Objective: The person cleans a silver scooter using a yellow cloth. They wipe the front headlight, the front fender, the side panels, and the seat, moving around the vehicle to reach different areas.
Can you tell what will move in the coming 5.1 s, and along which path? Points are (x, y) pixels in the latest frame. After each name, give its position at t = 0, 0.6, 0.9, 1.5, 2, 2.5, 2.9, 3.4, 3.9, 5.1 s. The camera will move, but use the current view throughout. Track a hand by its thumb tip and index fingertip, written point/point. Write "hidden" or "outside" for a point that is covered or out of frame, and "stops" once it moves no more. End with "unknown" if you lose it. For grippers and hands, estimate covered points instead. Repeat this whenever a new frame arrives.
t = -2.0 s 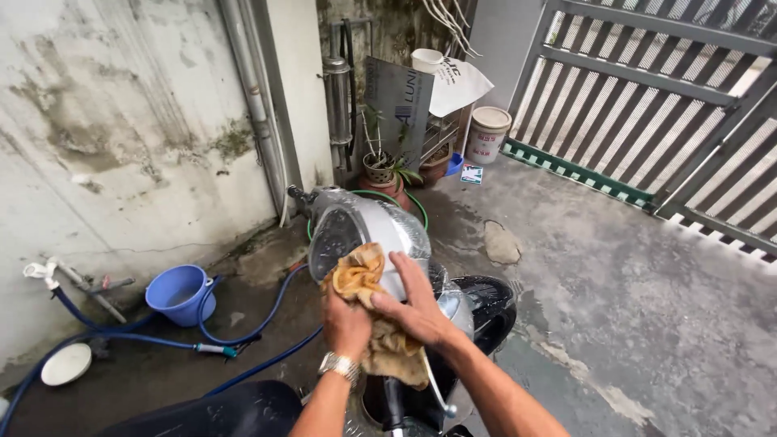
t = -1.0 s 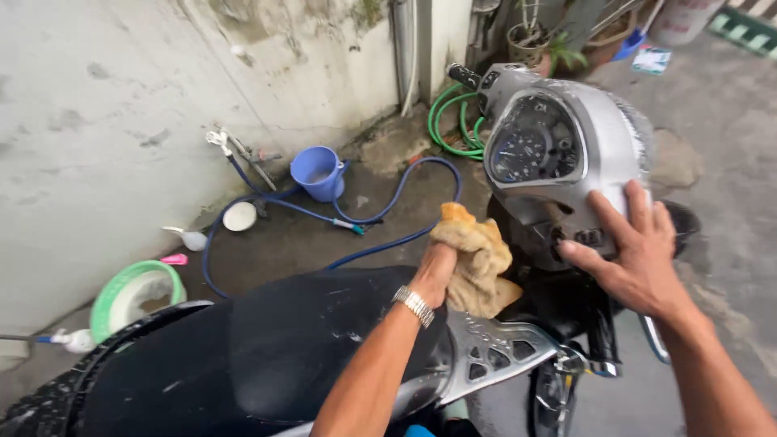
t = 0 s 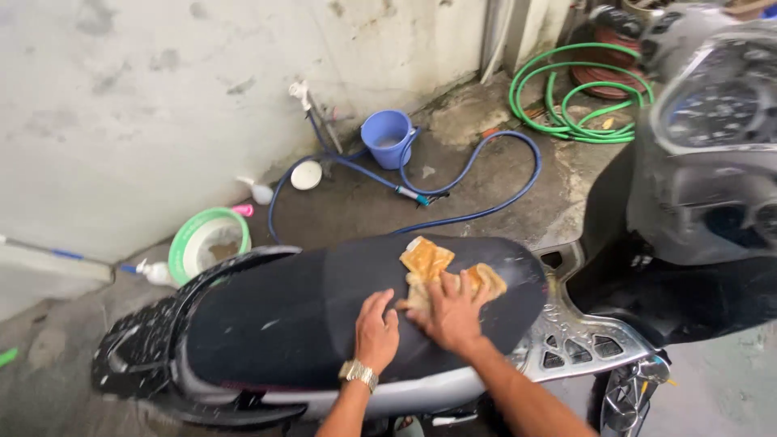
yellow cloth: (447, 279) (390, 305) (377, 308) (401, 263) (415, 272) (354, 249) (366, 280) (429, 297) (376, 233) (327, 331)
left hand: (395, 311)/(394, 287) (337, 321)/(319, 287) (324, 307)/(311, 283) (317, 307)/(312, 288) (314, 310)/(307, 290) (313, 307)/(309, 288) (314, 307)/(308, 287) (314, 312)/(309, 291) (314, 307)/(307, 286) (302, 311)/(301, 291)
right hand: (413, 311)/(432, 274) (363, 339)/(369, 294) (347, 330)/(354, 301) (369, 284)/(378, 259) (390, 291)/(393, 264) (326, 254)/(336, 237) (344, 298)/(351, 266) (416, 309)/(417, 269) (345, 232)/(362, 224) (323, 323)/(331, 299)

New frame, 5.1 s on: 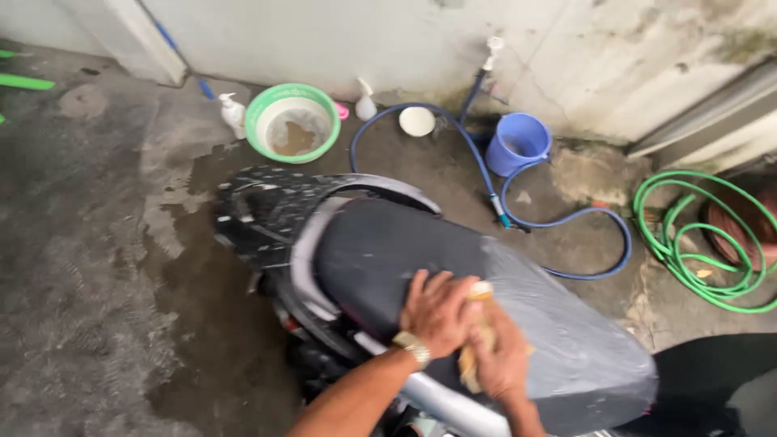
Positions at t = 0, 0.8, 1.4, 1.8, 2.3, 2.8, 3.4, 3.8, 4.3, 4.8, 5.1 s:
yellow cloth: (482, 334) (419, 295) (436, 292) (404, 268) (447, 280) (446, 268) (409, 244) (393, 234) (420, 247) (393, 240) (432, 258)
left hand: (477, 301)/(481, 279) (435, 302)/(432, 277) (461, 303)/(458, 271) (459, 294)/(445, 252) (462, 309)/(470, 274) (460, 297)/(483, 243) (431, 270)/(444, 235) (417, 255)/(432, 222) (425, 280)/(444, 246) (418, 265)/(435, 229) (448, 282)/(471, 247)
right hand: (476, 321)/(486, 299) (414, 286)/(429, 266) (408, 351)/(478, 313) (404, 362)/(481, 319) (406, 358)/(482, 316) (393, 334)/(483, 305) (387, 297)/(474, 296) stops

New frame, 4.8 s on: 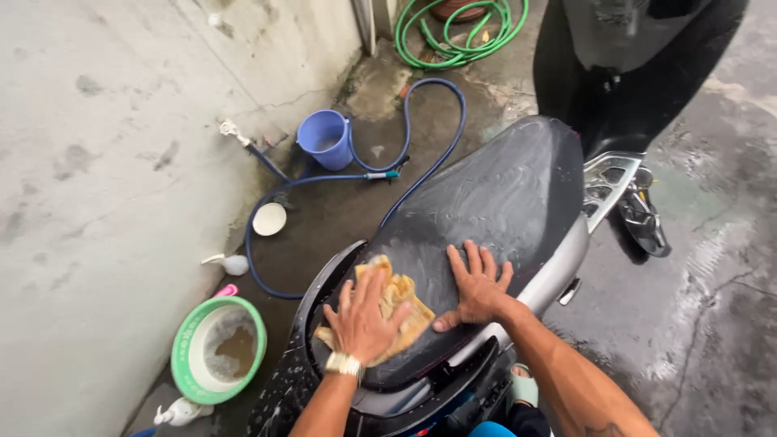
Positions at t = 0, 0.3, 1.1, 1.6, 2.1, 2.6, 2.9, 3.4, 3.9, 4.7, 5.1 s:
yellow cloth: (381, 311) (408, 278) (382, 323) (367, 302) (321, 289) (343, 337) (352, 359) (313, 432) (314, 404) (481, 309) (469, 306)
left hand: (411, 296)/(384, 266) (435, 272)/(409, 239) (416, 318)/(390, 281) (382, 288)/(354, 269) (337, 277)/(318, 265) (361, 310)/(348, 293) (377, 351)/(355, 315) (329, 401)/(304, 373) (335, 384)/(307, 370) (455, 348)/(415, 314) (453, 360)/(416, 310)
right hand: (433, 337)/(451, 248) (433, 337)/(453, 249) (436, 335)/(457, 246) (435, 334)/(456, 247) (434, 334)/(456, 247) (417, 313)/(451, 249) (410, 298)/(442, 261) (407, 301)/(438, 265) (422, 313)/(439, 274) (467, 329)/(456, 296) (471, 322)/(456, 290)

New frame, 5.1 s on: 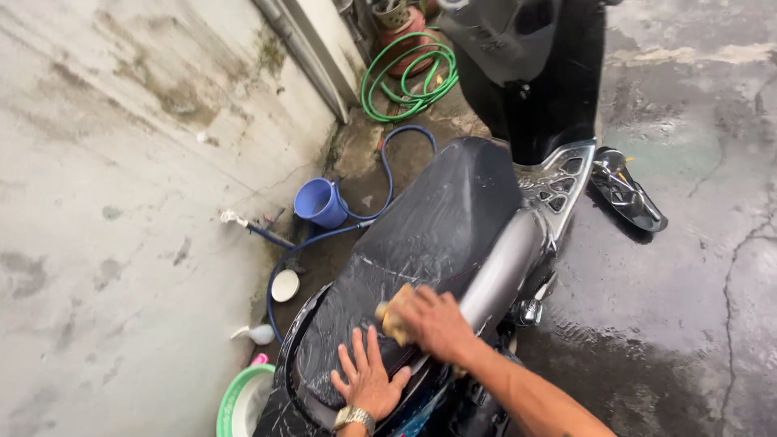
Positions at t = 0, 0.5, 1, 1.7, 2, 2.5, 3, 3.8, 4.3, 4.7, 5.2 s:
yellow cloth: (403, 314) (412, 286) (434, 284) (485, 220) (498, 200) (492, 181) (476, 149) (493, 153) (493, 187) (483, 179) (489, 197)
left hand: (408, 368)/(370, 329) (413, 381)/(365, 330) (421, 380)/(367, 331) (482, 263)/(433, 233) (497, 247)/(449, 208) (484, 227)/(455, 183) (485, 225)/(455, 183) (483, 216)/(455, 193) (481, 214)/(455, 192) (472, 212)/(455, 195) (459, 211)/(444, 196)
right hand: (408, 328)/(387, 302) (411, 291)/(412, 272) (429, 279)/(436, 265) (477, 222)/(484, 210) (490, 201)/(501, 190) (489, 175)/(499, 167) (473, 147)/(481, 139) (488, 153)/(496, 146) (493, 183)/(501, 176) (484, 176)/(495, 165) (483, 210)/(496, 193)

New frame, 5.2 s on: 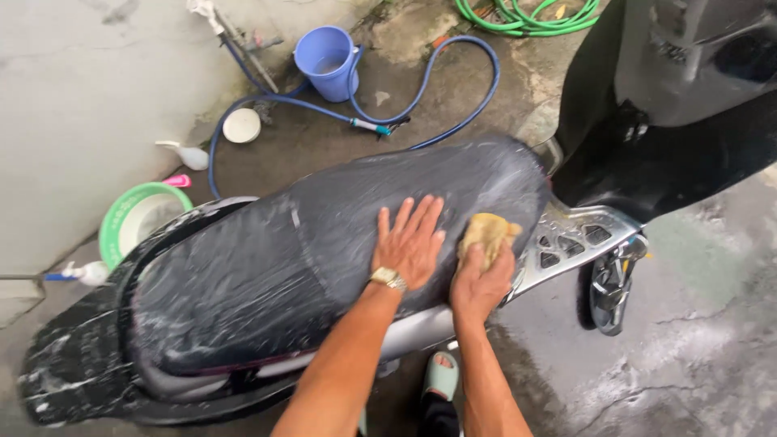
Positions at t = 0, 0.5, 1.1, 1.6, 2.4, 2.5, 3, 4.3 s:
yellow cloth: (487, 240) (347, 280) (297, 288) (355, 277) (383, 261) (362, 277) (359, 285) (436, 303)
left hand: (440, 235)/(439, 202) (308, 369)/(306, 301) (267, 417)/(228, 329) (273, 416)/(238, 326) (272, 380)/(237, 317) (264, 369)/(234, 316) (313, 355)/(272, 316) unknown
right hand: (468, 251)/(497, 242) (353, 287)/(365, 264) (297, 311)/(309, 286) (355, 295)/(371, 273) (371, 290)/(388, 268) (354, 303)/(370, 280) (350, 314)/(366, 281) (451, 322)/(453, 307)

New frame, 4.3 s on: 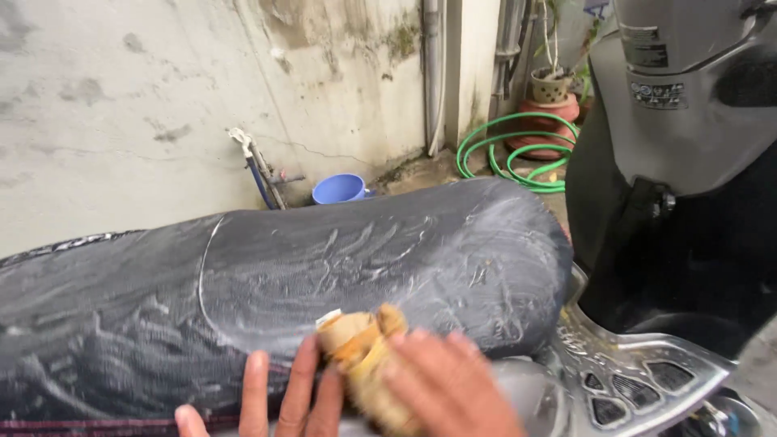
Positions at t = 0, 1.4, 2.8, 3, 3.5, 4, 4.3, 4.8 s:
yellow cloth: (370, 361) (482, 380) (435, 419) (560, 386) (485, 431) (518, 407) (544, 421) outside
right hand: (397, 414)/(400, 370) (457, 409)/(474, 365) outside/(460, 404) (535, 411)/(567, 380) outside/(518, 434) outside/(553, 419) outside/(564, 415) outside

